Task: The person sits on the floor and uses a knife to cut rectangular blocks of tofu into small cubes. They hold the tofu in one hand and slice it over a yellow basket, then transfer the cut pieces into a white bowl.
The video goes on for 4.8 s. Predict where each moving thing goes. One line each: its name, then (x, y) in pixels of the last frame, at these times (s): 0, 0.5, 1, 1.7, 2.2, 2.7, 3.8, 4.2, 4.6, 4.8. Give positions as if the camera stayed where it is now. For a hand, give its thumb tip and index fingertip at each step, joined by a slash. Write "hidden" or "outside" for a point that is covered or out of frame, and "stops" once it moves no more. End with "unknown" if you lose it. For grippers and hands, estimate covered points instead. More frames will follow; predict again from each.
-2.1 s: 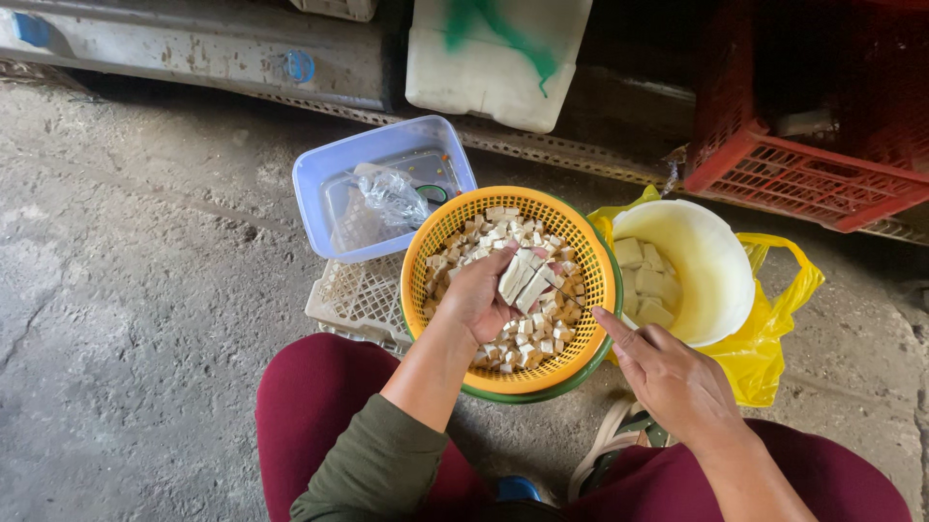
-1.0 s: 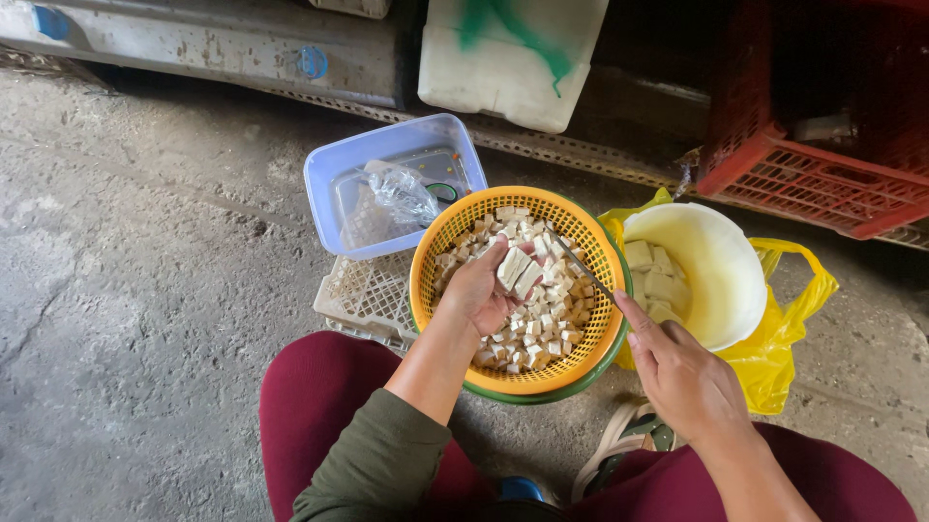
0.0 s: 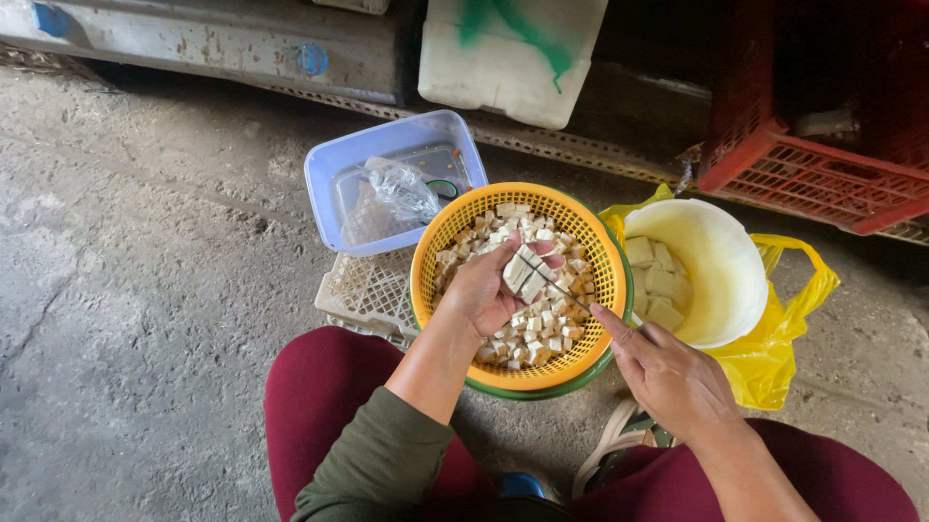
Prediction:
kitchen knife with dark blade: (576, 302) (571, 298) (588, 297) (571, 309) (569, 309) (569, 311) (599, 282) (619, 300) (654, 310) (687, 299)
white tofu block: (527, 273) (530, 274) (520, 276) (520, 277) (520, 279) (522, 280) (511, 254) hidden hidden hidden
left hand: (509, 235)/(546, 245) (496, 230)/(552, 245) (498, 233)/(522, 250) (507, 231)/(523, 253) (505, 231)/(531, 251) (502, 231)/(541, 242) (512, 249)/(494, 226) (525, 256)/(522, 219) (559, 259)/(560, 229) (580, 296)/(591, 262)
right hand: (615, 352)/(596, 308) (609, 349)/(590, 303) (615, 342)/(605, 294) (615, 356)/(596, 315) (615, 354)/(589, 308) (613, 354)/(589, 309) (635, 344)/(621, 296) (653, 360)/(642, 307) (685, 371)/(678, 320) (718, 353)/(710, 301)

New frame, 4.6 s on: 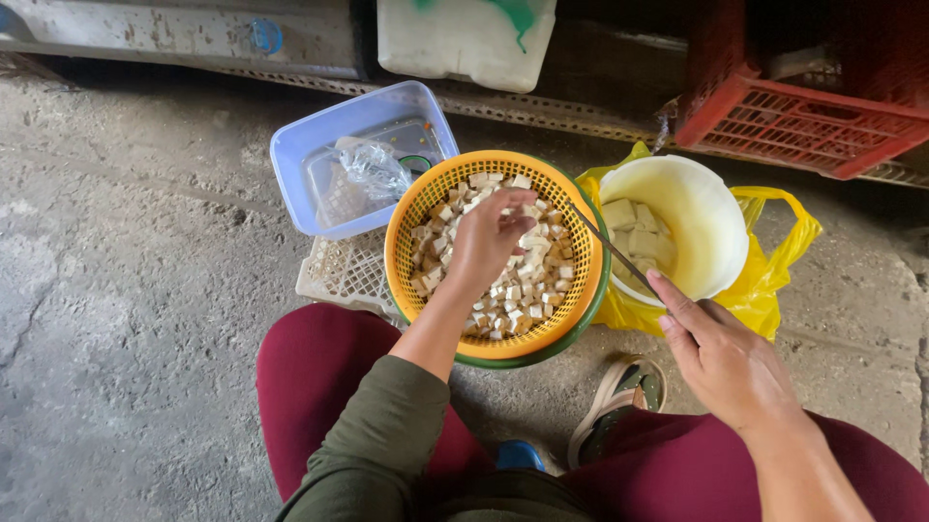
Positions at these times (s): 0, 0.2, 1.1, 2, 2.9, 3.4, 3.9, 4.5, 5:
kitchen knife with dark blade: (630, 265) (662, 251) (781, 249) (784, 224) (785, 232) (796, 234) (812, 229) (818, 230) (815, 216)
left hand: (534, 224)/(534, 194) (560, 260)/(569, 226) (617, 250)/(624, 236) (637, 279)/(640, 276) (607, 221)/(607, 203) (599, 222)/(596, 213) (636, 266)/(638, 257) (632, 272)/(627, 260) (666, 267)/(655, 242)
right hand: (663, 324)/(654, 274) (695, 303)/(685, 252) (802, 311)/(806, 256) (817, 292)/(819, 238) (814, 299)/(818, 243) (829, 303)/(829, 246) (843, 300)/(845, 244) (854, 303)/(854, 248) (840, 283)/(841, 232)

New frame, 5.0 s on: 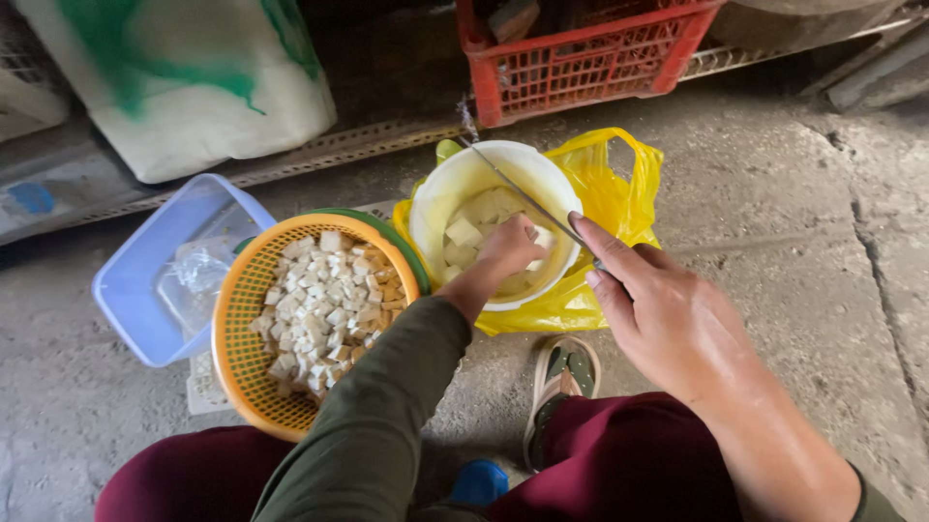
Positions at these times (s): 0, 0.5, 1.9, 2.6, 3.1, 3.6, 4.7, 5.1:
kitchen knife with dark blade: (547, 213) (459, 254) (316, 360) (331, 361) (331, 366) (316, 371) (353, 357) (367, 325)
white tofu block: (537, 244) (369, 271) (321, 314) (327, 314) (320, 304) (332, 307) (321, 294) (345, 299)
left hand: (544, 251)/(529, 227) (337, 259)/(364, 248) (284, 294)/(308, 291) (287, 292)/(314, 289) (279, 291)/(306, 281) (283, 299)/(312, 283) (276, 294)/(310, 279) (329, 306)/(330, 283)
right hand: (594, 277)/(580, 220) (505, 309)/(485, 249) (366, 424)/(336, 366) (374, 418)/(343, 360) (386, 428)/(352, 364) (369, 437)/(336, 379) (409, 416)/(373, 361) (416, 389)/(386, 325)

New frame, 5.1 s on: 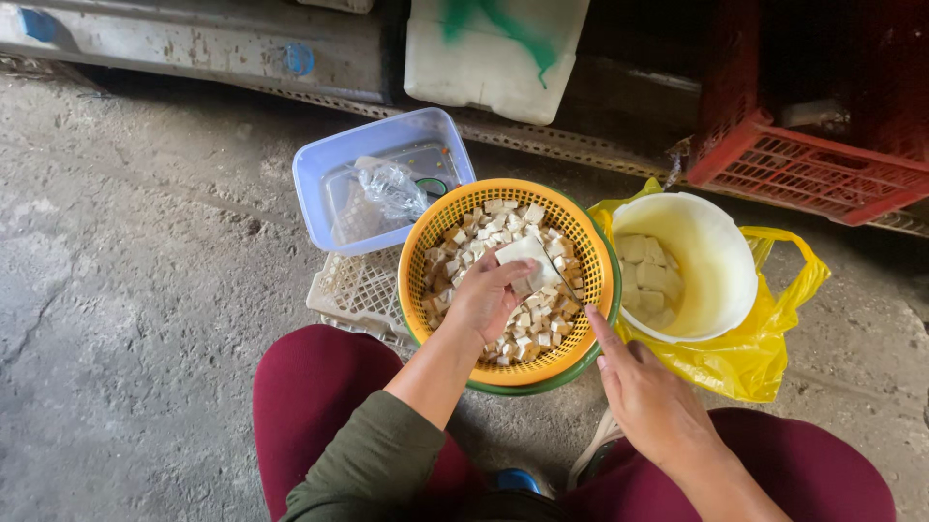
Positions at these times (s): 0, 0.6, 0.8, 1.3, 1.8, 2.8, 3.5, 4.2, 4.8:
kitchen knife with dark blade: (575, 294) (564, 299) (564, 300) (560, 303) (551, 300) (559, 302) (552, 301) (544, 304) (593, 313)
white tofu block: (530, 265) (524, 267) (523, 268) (522, 268) (526, 268) (530, 259) (530, 263) (526, 263) (498, 262)
left hand: (526, 264)/(511, 246) (528, 265)/(523, 246) (529, 264)/(524, 246) (532, 270)/(521, 243) (521, 262)/(523, 254) (512, 261)/(514, 250) (522, 269)/(526, 236) (508, 259)/(517, 256) (467, 233)/(506, 235)
right hand: (601, 366)/(595, 301) (592, 372)/(589, 311) (593, 374)/(585, 310) (587, 371)/(582, 309) (576, 366)/(565, 306) (594, 375)/(582, 312) (586, 366)/(575, 306) (575, 366)/(562, 305) (626, 373)/(612, 315)

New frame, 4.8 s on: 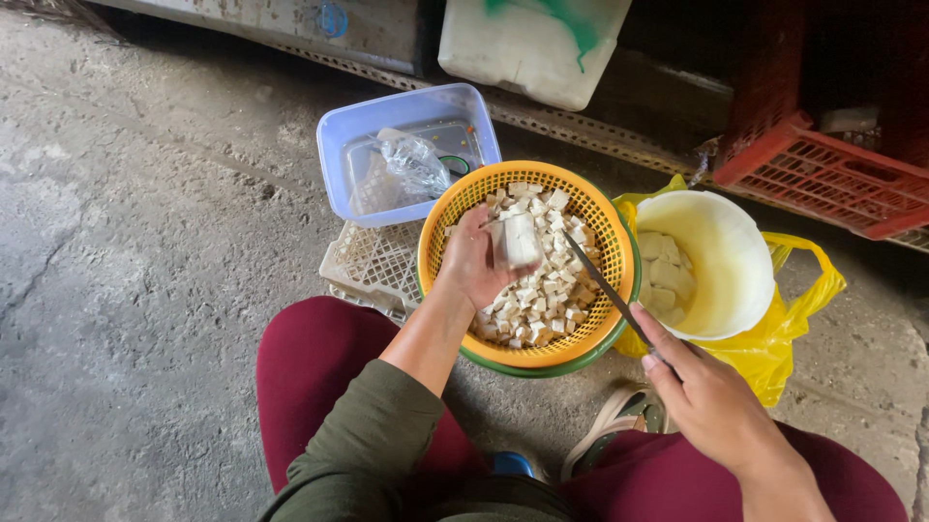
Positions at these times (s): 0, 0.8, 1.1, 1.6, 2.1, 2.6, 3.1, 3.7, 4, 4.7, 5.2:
kitchen knife with dark blade: (615, 297) (610, 297) (591, 299) (587, 298) (587, 295) (601, 279) (585, 300) (581, 301) (578, 297) (592, 293) (583, 305)
white tofu block: (517, 241) (533, 261) (538, 267) (540, 268) (546, 268) (529, 275) (527, 280) (531, 284) (531, 281) (524, 272) (530, 279)
left hand: (487, 209)/(526, 213) (543, 266)/(543, 243) (544, 286)/(545, 259) (547, 291)/(541, 264) (555, 287)/(549, 259) (531, 234)/(547, 251) (523, 220)/(545, 259) (524, 217)/(558, 262) (498, 207)/(571, 263) (503, 203)/(551, 251) (517, 206)/(566, 251)
right hand: (644, 360)/(635, 300) (648, 352)/(631, 303) (638, 354)/(612, 308) (635, 354)/(607, 306) (630, 345)/(604, 298) (643, 328)/(625, 284) (630, 344)/(607, 306) (626, 343)/(603, 306) (625, 340)/(599, 301) (632, 335)/(614, 297) (625, 343)/(604, 307)

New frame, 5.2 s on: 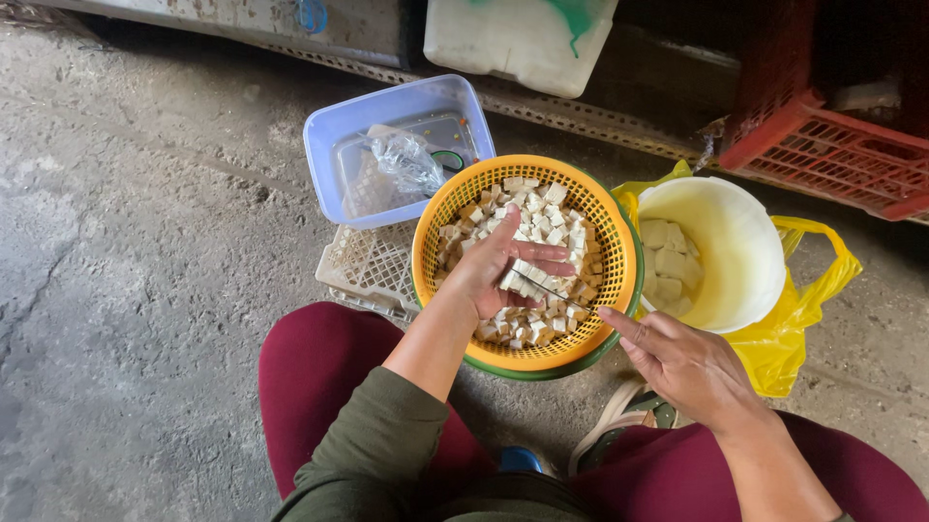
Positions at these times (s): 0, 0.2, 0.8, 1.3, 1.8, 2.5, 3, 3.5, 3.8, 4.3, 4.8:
kitchen knife with dark blade: (582, 307) (578, 306) (580, 311) (574, 295) (610, 255) (627, 276) (725, 278) (823, 283) (853, 282) (882, 283) (870, 277)
white tofu block: (527, 281) (528, 282) (532, 292) (535, 274) (501, 246) hidden hidden hidden hidden hidden hidden
left hand: (511, 206)/(564, 251) (512, 207)/(565, 254) (507, 206)/(577, 270) (485, 218)/(557, 233) (501, 232)/(506, 200) (525, 251)/(524, 213) (512, 228)/(501, 215) (520, 204)/(477, 181) (605, 203)/(583, 200) (627, 243)/(630, 232) (601, 244)/(601, 234)
right hand: (626, 346)/(604, 309) (624, 348)/(602, 311) (626, 354)/(599, 312) (615, 344)/(588, 299) (642, 315)/(628, 269) (661, 334)/(650, 287) (753, 341)/(751, 291) (841, 347)/(857, 294) (866, 349)/(886, 294) (884, 345)/(914, 292) (885, 342)/(901, 293)

